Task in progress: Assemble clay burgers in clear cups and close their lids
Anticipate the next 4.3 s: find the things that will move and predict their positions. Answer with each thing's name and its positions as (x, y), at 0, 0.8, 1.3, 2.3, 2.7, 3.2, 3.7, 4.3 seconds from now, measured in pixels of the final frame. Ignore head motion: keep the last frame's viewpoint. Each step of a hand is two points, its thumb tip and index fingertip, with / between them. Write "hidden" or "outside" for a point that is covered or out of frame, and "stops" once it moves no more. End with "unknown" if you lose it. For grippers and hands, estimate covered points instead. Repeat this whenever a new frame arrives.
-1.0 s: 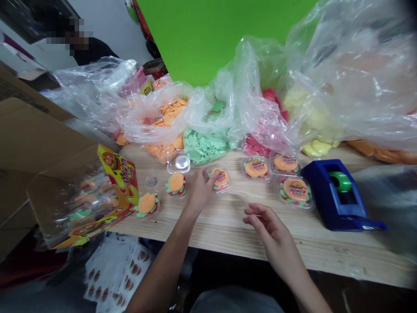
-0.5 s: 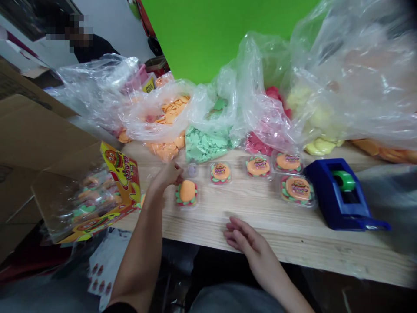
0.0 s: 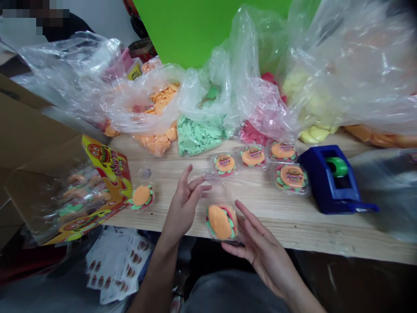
orange clay burger with green lettuce: (222, 223) (251, 224) (260, 223) (263, 229) (275, 235) (271, 235) (263, 236) (267, 248)
clear hinged cup with burger sticker: (220, 213) (249, 226) (256, 225) (254, 234) (262, 239) (259, 239) (257, 239) (262, 252)
left hand: (204, 186)/(197, 172) (225, 260)/(253, 242) (234, 240)/(219, 200) (226, 228)/(217, 207) (232, 236)/(224, 208) (237, 231)/(229, 215) (227, 226)/(234, 222) (239, 235)/(245, 233)
right hand: (247, 218)/(236, 204) (282, 222)/(261, 202) (287, 224)/(273, 201) (294, 244)/(282, 213) (314, 243)/(291, 213) (289, 242)/(288, 223) (285, 242)/(276, 229) (282, 238)/(275, 232)

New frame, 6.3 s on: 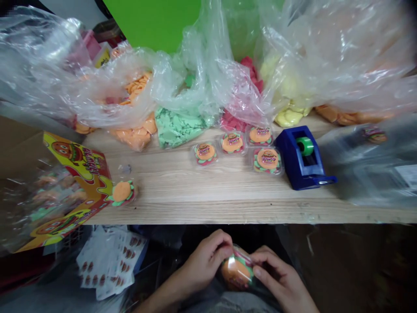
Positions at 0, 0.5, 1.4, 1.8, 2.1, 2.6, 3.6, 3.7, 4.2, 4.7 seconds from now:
orange clay burger with green lettuce: (238, 270) (249, 274) (236, 268) (237, 277) (238, 280) (240, 279) (271, 251) (272, 254) (272, 254) (249, 278)
clear hinged cup with burger sticker: (238, 270) (249, 274) (236, 268) (237, 277) (238, 280) (240, 279) (272, 254) (273, 256) (273, 256) (251, 279)
left hand: (233, 251)/(235, 257) (239, 252)/(242, 251) (232, 249)/(233, 256) (234, 259)/(235, 267) (233, 260)/(232, 265) (237, 267)/(237, 268) (241, 229)/(249, 233) (242, 231)/(250, 234) (236, 242)/(259, 230) (232, 261)/(246, 256)
right hand: (253, 268)/(247, 268) (256, 255)/(253, 263) (239, 254)/(236, 259) (237, 262)/(234, 266) (237, 262)/(235, 265) (239, 270)/(238, 268) (291, 311)/(268, 225) outside/(269, 226) outside/(264, 234) (257, 248)/(236, 250)

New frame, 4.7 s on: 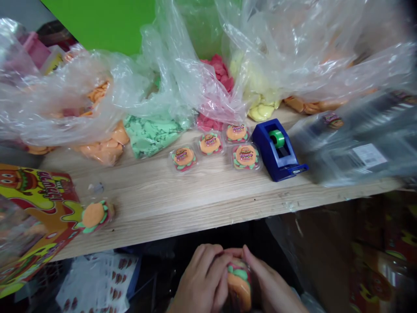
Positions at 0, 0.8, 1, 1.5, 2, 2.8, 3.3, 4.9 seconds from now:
orange clay burger with green lettuce: (238, 283) (245, 291) (241, 283) (241, 253) (239, 223) (248, 218) (238, 219) outside
clear hinged cup with burger sticker: (240, 283) (246, 292) (242, 286) (241, 257) (241, 223) (250, 219) (238, 222) outside
left hand: (220, 269)/(234, 260) (237, 277)/(241, 283) (228, 271)/(237, 270) (214, 233)/(220, 227) (203, 216)/(209, 214) (209, 233)/(216, 238) (214, 243)/(214, 248) outside
right hand: (245, 248)/(225, 255) (237, 263)/(232, 267) (239, 246)/(225, 255) (266, 209)/(234, 216) (256, 264)/(265, 199) (262, 268)/(267, 193) (278, 241)/(278, 207) outside

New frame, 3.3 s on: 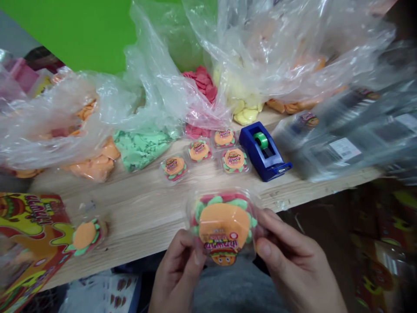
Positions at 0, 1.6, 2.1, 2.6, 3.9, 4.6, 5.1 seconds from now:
orange clay burger with green lettuce: (223, 224) outside outside outside outside (235, 265) (225, 254)
clear hinged cup with burger sticker: (223, 227) outside outside outside outside (235, 267) (226, 256)
left hand: (203, 251)/(204, 256) outside outside outside outside (223, 252)/(223, 249) (244, 284)/(202, 224)
right hand: (259, 242)/(256, 209) outside unknown

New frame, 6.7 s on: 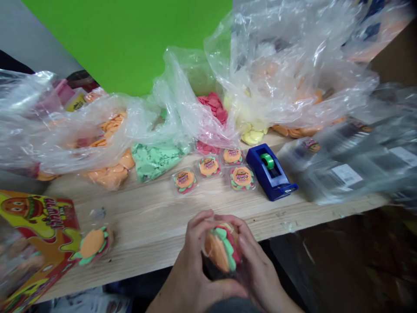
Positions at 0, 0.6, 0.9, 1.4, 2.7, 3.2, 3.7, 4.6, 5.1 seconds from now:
orange clay burger with green lettuce: (223, 248) (211, 221) (207, 211) (197, 213) (156, 249) (150, 233) (139, 231) (213, 229) (221, 233)
clear hinged cup with burger sticker: (222, 249) (202, 223) (197, 212) (189, 212) (182, 228) (189, 209) (182, 187) (141, 199) (141, 199)
clear hinged cup with burger sticker: hidden hidden hidden hidden (193, 230) (193, 230) (193, 230) (215, 215) (215, 211)
left hand: (245, 303)/(217, 224) (194, 225)/(180, 196) (193, 230)/(188, 202) (179, 212)/(176, 199) (150, 210)/(155, 200) (141, 245)/(159, 211) (127, 226)/(149, 206) (220, 237)/(222, 208) (225, 243)/(231, 218)
right hand: (240, 230)/(227, 222) (230, 221)/(222, 206) (319, 181)/(336, 164) (339, 171)/(358, 157) (207, 228)/(196, 217) (180, 232)/(180, 201) (164, 199)/(170, 177) (236, 225)/(233, 222) (232, 229)/(226, 220)

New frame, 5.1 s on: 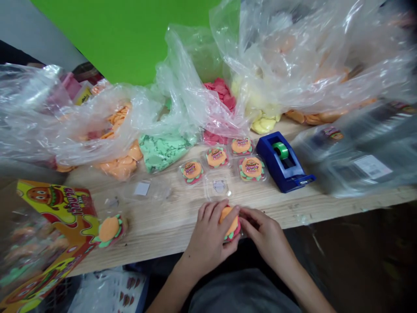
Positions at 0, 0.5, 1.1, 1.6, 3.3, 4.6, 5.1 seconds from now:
orange clay burger with green lettuce: (230, 223) (226, 222) (219, 219) (219, 218) (212, 224) (216, 221) (218, 220)
clear hinged cup with burger sticker: (223, 202) (217, 202) (216, 202) (215, 202) (210, 210) (218, 223) (220, 222)
left hand: (233, 233)/(239, 209) (243, 251)/(233, 211) (213, 245)/(209, 222) (221, 251)/(210, 225) (29, 194)/(59, 163) (220, 246)/(216, 227) (219, 249)/(224, 229)
right hand: (241, 220)/(234, 211) (245, 227)/(237, 212) (243, 237)/(239, 214) (235, 237)/(233, 216) (170, 160)/(165, 142) (240, 230)/(232, 222) (237, 222)/(233, 216)

